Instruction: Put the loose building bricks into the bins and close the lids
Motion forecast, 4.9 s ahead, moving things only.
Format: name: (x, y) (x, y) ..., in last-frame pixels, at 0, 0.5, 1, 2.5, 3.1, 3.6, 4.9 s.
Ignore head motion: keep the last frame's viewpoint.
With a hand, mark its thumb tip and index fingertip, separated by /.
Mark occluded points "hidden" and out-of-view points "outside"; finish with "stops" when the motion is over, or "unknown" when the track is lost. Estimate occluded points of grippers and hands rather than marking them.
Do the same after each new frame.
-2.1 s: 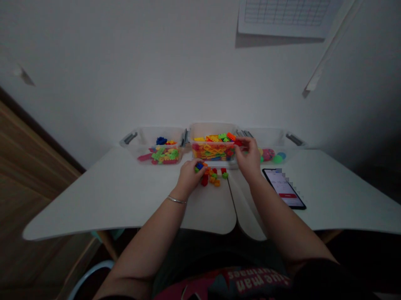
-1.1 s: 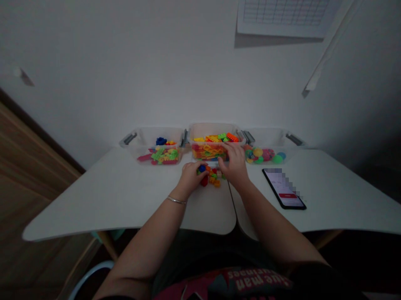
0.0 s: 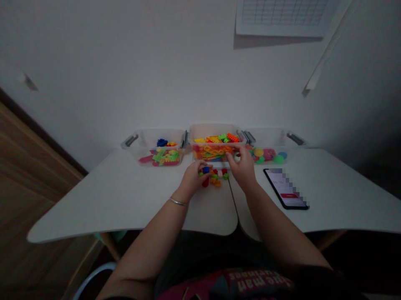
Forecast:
orange building brick: (232, 152) (228, 142) hidden hidden hidden hidden hidden
blue building brick: (206, 170) (206, 170) (205, 171) (231, 144) (226, 141) hidden hidden
right hand: (230, 152)/(229, 146) (227, 147)/(228, 138) (225, 154)/(227, 140) (232, 147)/(229, 142) (226, 145)/(226, 139) (224, 150)/(224, 139) (222, 177)/(220, 173)

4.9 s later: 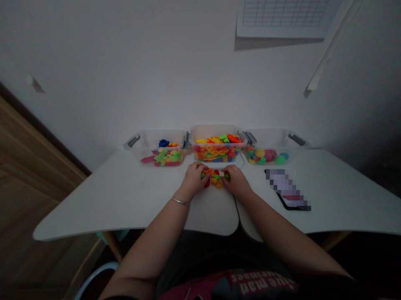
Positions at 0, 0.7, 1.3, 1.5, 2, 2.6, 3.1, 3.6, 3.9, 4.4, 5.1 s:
white building brick: (221, 173) (216, 173) (217, 168) (229, 146) hidden hidden hidden hidden hidden hidden hidden
green building brick: (227, 177) (227, 177) (227, 177) (227, 177) (227, 177) (228, 176) (229, 176) (230, 175) (222, 176) (233, 159) hidden
red building brick: (225, 172) (225, 172) (225, 172) (225, 172) (225, 172) (225, 172) (225, 172) (225, 172) (213, 172) (203, 167) (203, 168)
right hand: (224, 177)/(221, 173) (219, 176)/(215, 172) (219, 169)/(217, 166) (230, 150)/(226, 145) (228, 148)/(227, 143) (225, 169)/(223, 163) (225, 177)/(223, 170) (225, 175)/(222, 172) (217, 177)/(214, 174) (230, 160)/(232, 158) (230, 146)/(229, 143)

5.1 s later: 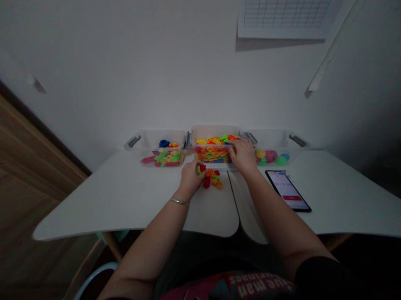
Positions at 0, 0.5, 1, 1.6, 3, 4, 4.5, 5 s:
red building brick: (202, 168) (205, 170) (209, 171) (214, 173) (233, 147) hidden hidden hidden
red building brick: (217, 172) (217, 172) (217, 172) (217, 172) (217, 172) (219, 173) (224, 174) (235, 153)
left hand: (205, 172)/(203, 167) (209, 172)/(207, 171) (211, 171)/(208, 164) (211, 174)/(210, 165) (205, 174)/(206, 170) (213, 180)/(218, 177) stops
right hand: (230, 147)/(229, 144) (230, 153)/(231, 142) (215, 173)/(210, 165) (213, 176)/(211, 171) (229, 148)/(231, 143) (223, 176)/(217, 172) (225, 176)/(220, 174) (237, 157)/(236, 155)

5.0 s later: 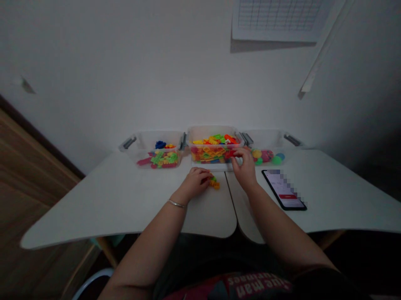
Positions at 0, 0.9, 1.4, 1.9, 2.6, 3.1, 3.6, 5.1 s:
green building brick: (213, 182) (213, 182) (213, 182) (217, 180) (223, 177) (243, 144) hidden hidden
right hand: (233, 157)/(233, 155) (228, 155)/(229, 142) (223, 165)/(221, 156) (221, 179)/(210, 179) (220, 178)/(216, 174) (238, 145)/(237, 145) (225, 153)/(226, 140) (218, 178)/(211, 172)

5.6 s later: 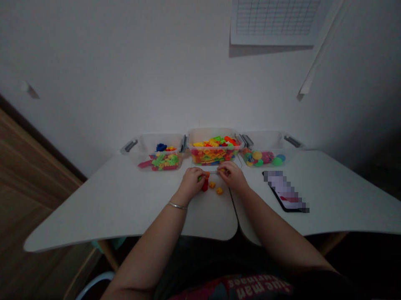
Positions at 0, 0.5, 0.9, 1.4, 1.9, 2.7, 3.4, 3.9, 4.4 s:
yellow building brick: (222, 171) (236, 142) hidden hidden hidden hidden hidden hidden hidden
yellow building brick: (220, 191) (220, 191) (220, 191) (217, 188) (218, 181) (219, 173) (225, 145) hidden hidden
right hand: (219, 171)/(217, 171) (236, 145)/(233, 141) (227, 157)/(230, 142) (215, 190)/(211, 187) (219, 184)/(212, 180) (220, 174)/(216, 169) (224, 149)/(224, 145) (219, 167)/(216, 158) (210, 184)/(209, 178)

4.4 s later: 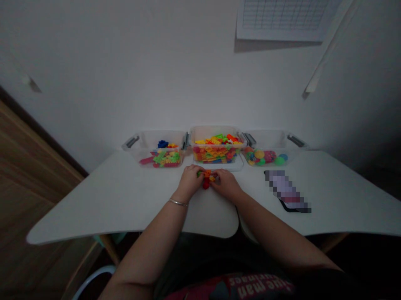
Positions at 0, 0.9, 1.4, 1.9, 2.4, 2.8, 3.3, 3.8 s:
yellow building brick: (212, 178) (239, 142) hidden hidden hidden hidden hidden hidden
orange building brick: (207, 173) (207, 173) (207, 173) (207, 173) (208, 174) (212, 174) (217, 174) (217, 177)
right hand: (211, 182)/(211, 176) (236, 143)/(235, 141) (225, 155)/(227, 141) (224, 154)/(223, 143) (212, 176)/(203, 172) (216, 177)/(209, 172) (214, 175)/(213, 176) (216, 177)/(212, 174)

